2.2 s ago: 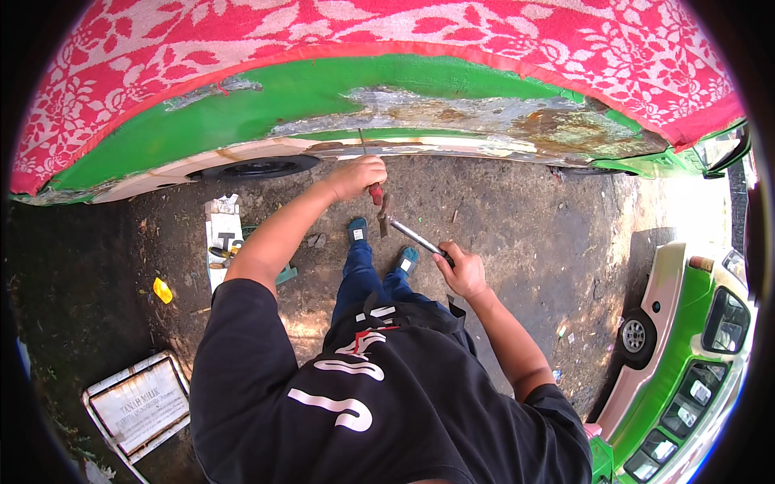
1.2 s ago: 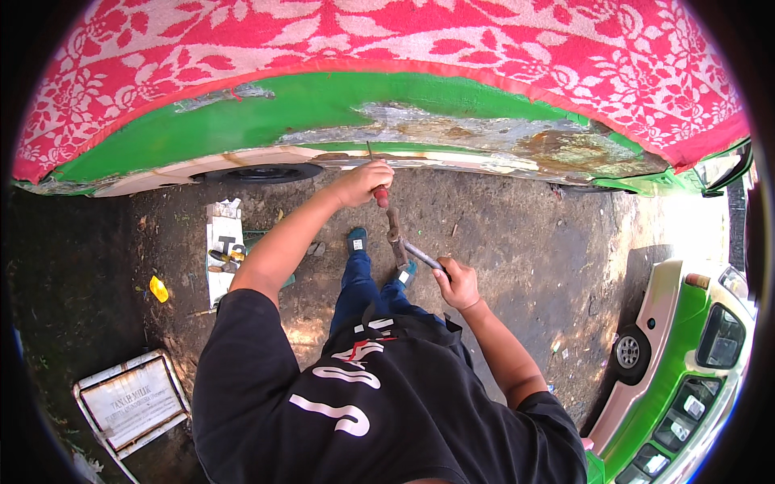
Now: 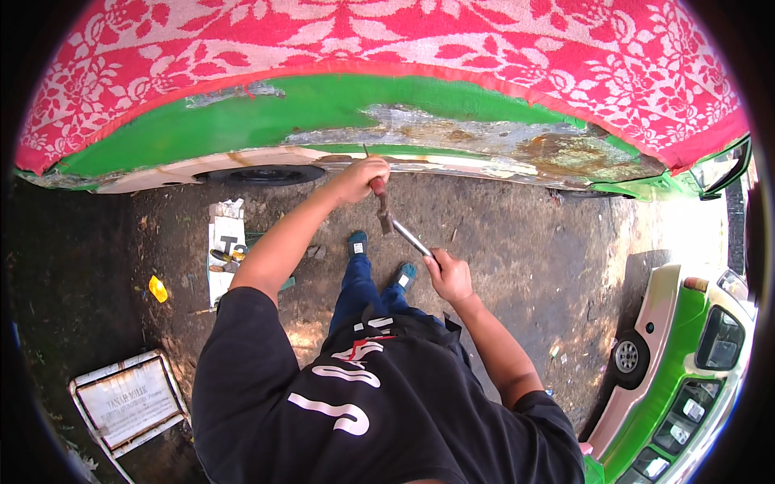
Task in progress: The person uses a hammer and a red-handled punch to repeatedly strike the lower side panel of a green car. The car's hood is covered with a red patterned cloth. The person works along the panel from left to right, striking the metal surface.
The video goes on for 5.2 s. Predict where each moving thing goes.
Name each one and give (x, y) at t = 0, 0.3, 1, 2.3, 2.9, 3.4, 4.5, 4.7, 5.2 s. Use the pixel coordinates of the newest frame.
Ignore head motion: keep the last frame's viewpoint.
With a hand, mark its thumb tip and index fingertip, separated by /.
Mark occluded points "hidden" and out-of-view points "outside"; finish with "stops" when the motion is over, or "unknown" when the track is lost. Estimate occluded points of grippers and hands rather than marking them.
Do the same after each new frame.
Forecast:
metal hammer: (404, 232) (433, 237) (431, 237) (443, 231) (461, 219) (451, 222) (433, 228) (451, 232) (453, 230)
red-handled punch: (377, 183) (379, 194) (389, 183) (407, 182) (408, 181) (402, 184) (400, 181) (399, 176) (393, 194)
left hand: (374, 185)/(377, 179) (376, 194)/(382, 190) (384, 184)/(387, 181) (414, 189)/(404, 182) (414, 187)/(404, 181) (403, 188)/(400, 183) (405, 188)/(396, 181) (405, 180)/(395, 174) (396, 196)/(391, 192)
right hand: (425, 259)/(431, 256) (442, 262)/(446, 261) (441, 264)/(442, 264) (451, 262)/(451, 266) (459, 249)/(454, 261) (453, 252)/(450, 265) (435, 253)/(438, 262) (447, 253)/(446, 265) (453, 258)/(451, 271)

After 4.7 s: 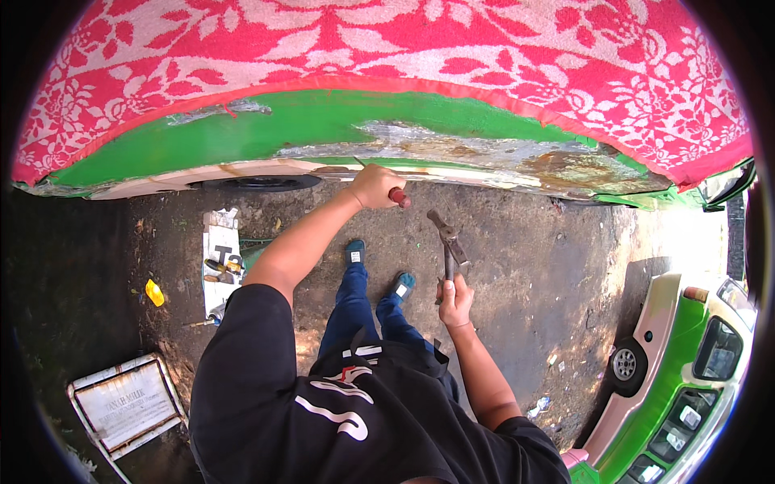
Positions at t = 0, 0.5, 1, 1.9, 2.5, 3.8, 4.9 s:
metal hammer: (449, 255) (452, 254) (450, 261) (436, 271) (403, 265) (382, 274) (381, 245)
red-handled punch: (396, 195) (389, 215) (366, 232) (347, 221) (338, 215) (339, 209) (341, 191)
left hand: (403, 200)/(392, 193) (393, 217)/(388, 213) (379, 224)/(363, 229) (363, 209)/(346, 215) (354, 208)/(336, 207) (353, 205)/(335, 204) (349, 200)/(339, 195)
right hand: (445, 278)/(444, 289) (451, 284)/(448, 296) (453, 291)/(453, 297) (441, 295)/(445, 297) (403, 289)/(408, 295) (386, 300)/(393, 300) (392, 283)/(400, 291)

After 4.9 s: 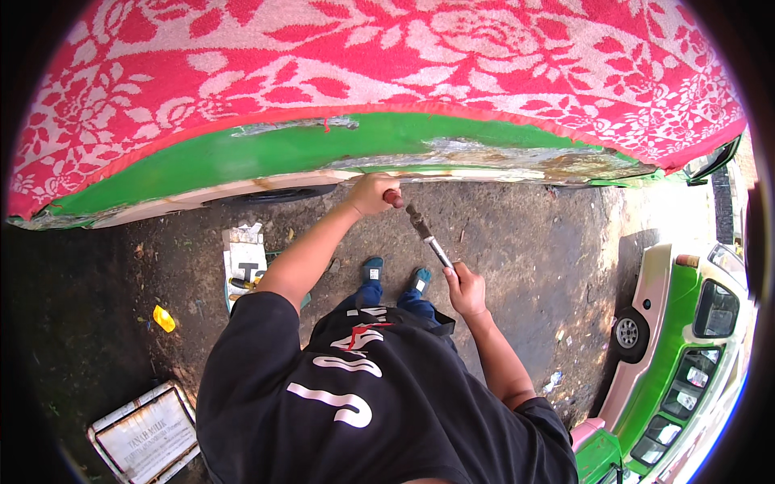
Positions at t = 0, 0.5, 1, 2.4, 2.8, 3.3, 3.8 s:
metal hammer: (432, 243) (443, 253) (447, 256) (440, 252) (429, 255) (424, 272) (426, 260)
red-handled punch: (390, 196) (389, 211) (389, 213) (380, 212) stops
right hand: (447, 275)/(453, 282) (448, 278)/(451, 287) (449, 280)/(452, 287) (444, 276)/(446, 280) (437, 279)/(442, 284) stops

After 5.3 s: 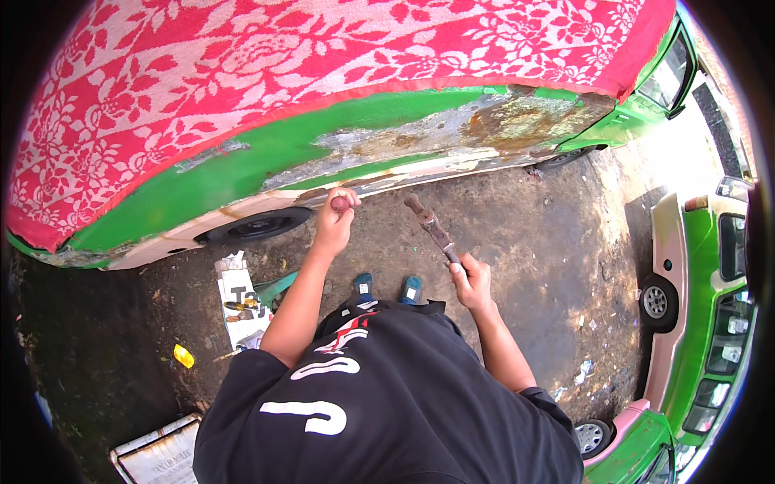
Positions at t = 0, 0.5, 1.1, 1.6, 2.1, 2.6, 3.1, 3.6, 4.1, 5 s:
metal hammer: (443, 241) (461, 231) (481, 204) (509, 178) (507, 169) (488, 164) (480, 168) (468, 161) (463, 144) (459, 122)
red-handled punch: (340, 203) (364, 209) (398, 188) (429, 163) (418, 152) (406, 161) (403, 156) (400, 160) (408, 163) (409, 163)
left hand: (354, 209)/(350, 204) (378, 209)/(379, 204) (407, 192)/(405, 182) (429, 175)/(432, 162) (436, 156)/(419, 148) (423, 160)/(410, 154) (424, 155)/(408, 146) (424, 154)/(402, 153) (422, 149)/(406, 154) (418, 144)/(406, 152)
right hand: (448, 266)/(451, 266) (465, 254)/(466, 256) (477, 234)/(474, 244) (504, 208)/(498, 219) (508, 197)/(505, 208) (494, 191)/(494, 202) (488, 195)/(491, 205) (478, 186)/(482, 196) (480, 165)/(482, 172) (479, 137)/(480, 143)

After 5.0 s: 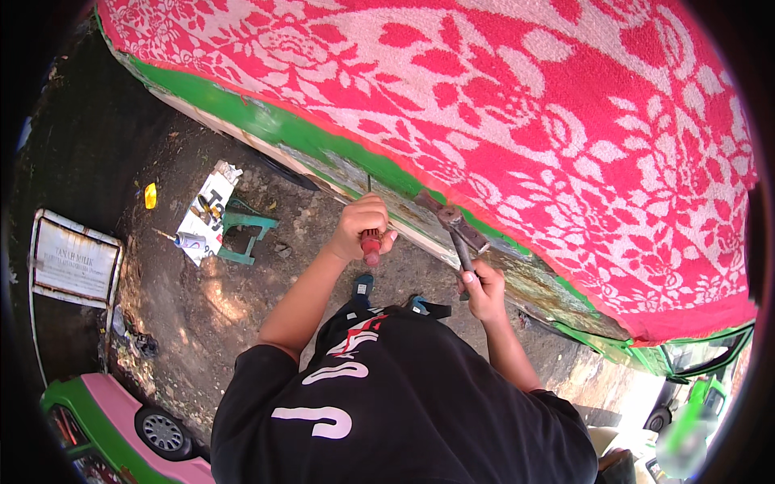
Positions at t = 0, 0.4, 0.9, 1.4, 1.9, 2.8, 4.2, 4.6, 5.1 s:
metal hammer: (459, 243) (472, 253) (477, 259) (460, 260) (458, 253) (452, 246) (457, 269) (456, 269) (424, 270)
red-handled punch: (369, 243) (381, 238) (336, 222) (346, 224) (340, 224) (343, 223) (375, 239) (372, 238) (378, 216)
left hand: (396, 233)/(376, 232) (406, 225)/(384, 228) (369, 216)/(343, 216) (378, 222)/(353, 216) (371, 220)/(347, 216) (376, 221)/(352, 216) (393, 230)/(374, 230) (391, 228)/(374, 227) (395, 215)/(375, 215)
right hand: (460, 273)/(460, 277) (479, 282)/(478, 285) (483, 290)/(483, 294) (470, 292)/(469, 297) (468, 283)/(467, 286) (460, 277)/(460, 279) (455, 299)/(455, 302) (456, 299)/(455, 304) (438, 300)/(445, 297)

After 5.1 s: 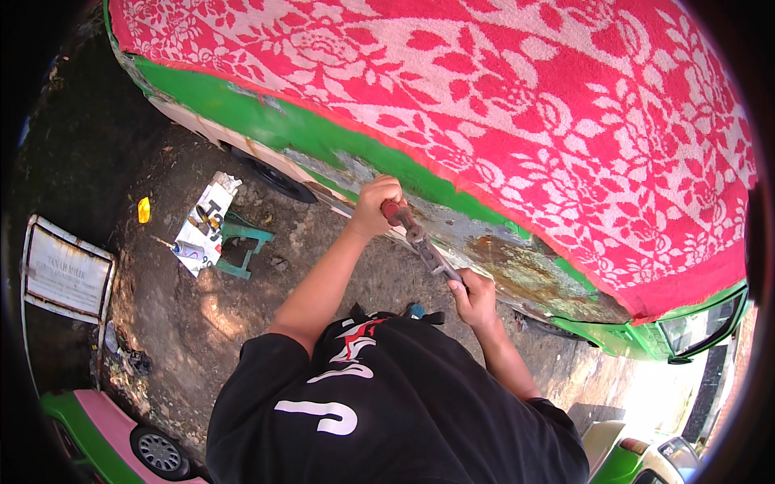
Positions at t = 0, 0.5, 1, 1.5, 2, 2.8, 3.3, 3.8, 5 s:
metal hammer: (434, 257) (462, 253) (459, 255) (455, 261) (446, 261) (403, 271) (435, 265) (451, 286) (528, 322)
red-handled punch: (389, 208) (382, 226) (385, 223) (376, 222) (359, 211) (359, 207) (350, 222) (360, 243) (445, 288)
left hand: (404, 207)/(387, 206) (397, 215)/(382, 216) (403, 208)/(386, 213) (398, 206)/(380, 210) (380, 196)/(363, 200) (376, 200)/(359, 201) (369, 210)/(352, 215) (383, 234)/(365, 236) (465, 283)/(451, 285)
right hand: (449, 284)/(455, 282) (467, 279)/(467, 288) (465, 281)/(466, 289) (462, 286)/(464, 292) (450, 290)/(453, 287) (418, 294)/(422, 292) (437, 294)/(437, 297) (448, 316)/(445, 327) (525, 350)/(519, 353)

